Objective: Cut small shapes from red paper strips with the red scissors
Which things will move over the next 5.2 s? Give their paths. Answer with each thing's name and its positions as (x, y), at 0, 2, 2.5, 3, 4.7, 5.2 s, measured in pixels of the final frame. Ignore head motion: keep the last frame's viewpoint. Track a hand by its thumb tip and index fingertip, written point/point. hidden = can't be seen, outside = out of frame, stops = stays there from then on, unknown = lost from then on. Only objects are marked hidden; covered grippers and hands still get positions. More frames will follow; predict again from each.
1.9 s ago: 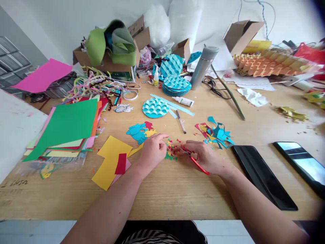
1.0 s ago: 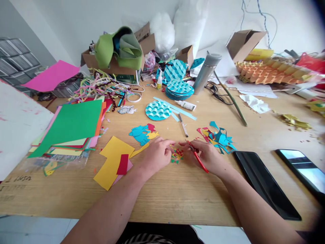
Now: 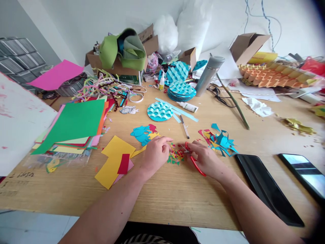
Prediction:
red-handled scissors: (193, 159) hidden hidden (183, 186) hidden hidden
left hand: (163, 145)/(173, 141) (179, 164)/(189, 160) (96, 182)/(106, 176) outside/(161, 182) unknown

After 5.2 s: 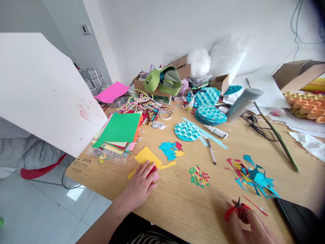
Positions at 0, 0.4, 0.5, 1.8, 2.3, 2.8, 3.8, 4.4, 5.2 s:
red-handled scissors: hidden hidden (237, 211) hidden hidden (240, 211) (228, 217) (195, 206) (175, 169)
red paper strip: (153, 169) (153, 169) (153, 169) (153, 169) (153, 169) (143, 175) (153, 177) (152, 183) (153, 164)
left hand: (155, 184)/(159, 170) (152, 178)/(159, 167) (164, 167)/(173, 159) (186, 137)/(185, 122) (140, 170)/(139, 167) (143, 171)/(148, 166) (152, 169)/(154, 169) (153, 177)/(152, 174) (155, 160)/(153, 157)

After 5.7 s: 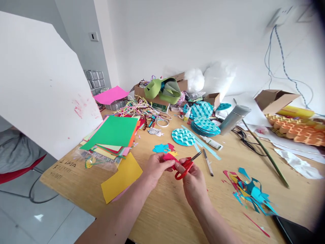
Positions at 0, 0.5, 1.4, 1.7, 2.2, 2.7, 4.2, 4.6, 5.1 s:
red-handled scissors: (187, 165) (187, 172) (179, 183) stops
red paper strip: (170, 159) (168, 164) (164, 159) stops
left hand: (177, 161)/(175, 160) (177, 167)/(175, 169) (173, 162)/(171, 164) stops
right hand: (176, 163)/(179, 163) (179, 167)/(180, 169) (172, 175)/(173, 190) (171, 176)/(172, 190) (171, 176)/(172, 190) (170, 176)/(170, 190) (170, 177)/(172, 191) (169, 177)/(173, 190) (169, 177)/(170, 190)

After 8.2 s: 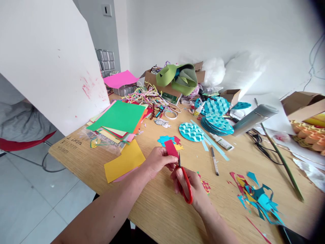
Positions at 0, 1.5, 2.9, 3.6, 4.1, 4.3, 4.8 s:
red paper strip: (171, 149) (175, 147) (179, 148) (181, 150) (181, 151) (181, 151) (183, 152)

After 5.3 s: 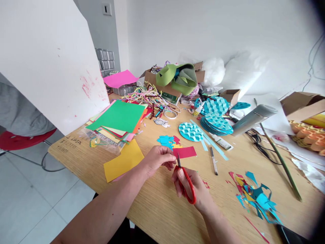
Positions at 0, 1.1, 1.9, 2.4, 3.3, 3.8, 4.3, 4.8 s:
red paper strip: (185, 152) (186, 156) (187, 158) (188, 158) (188, 162) (185, 165) stops

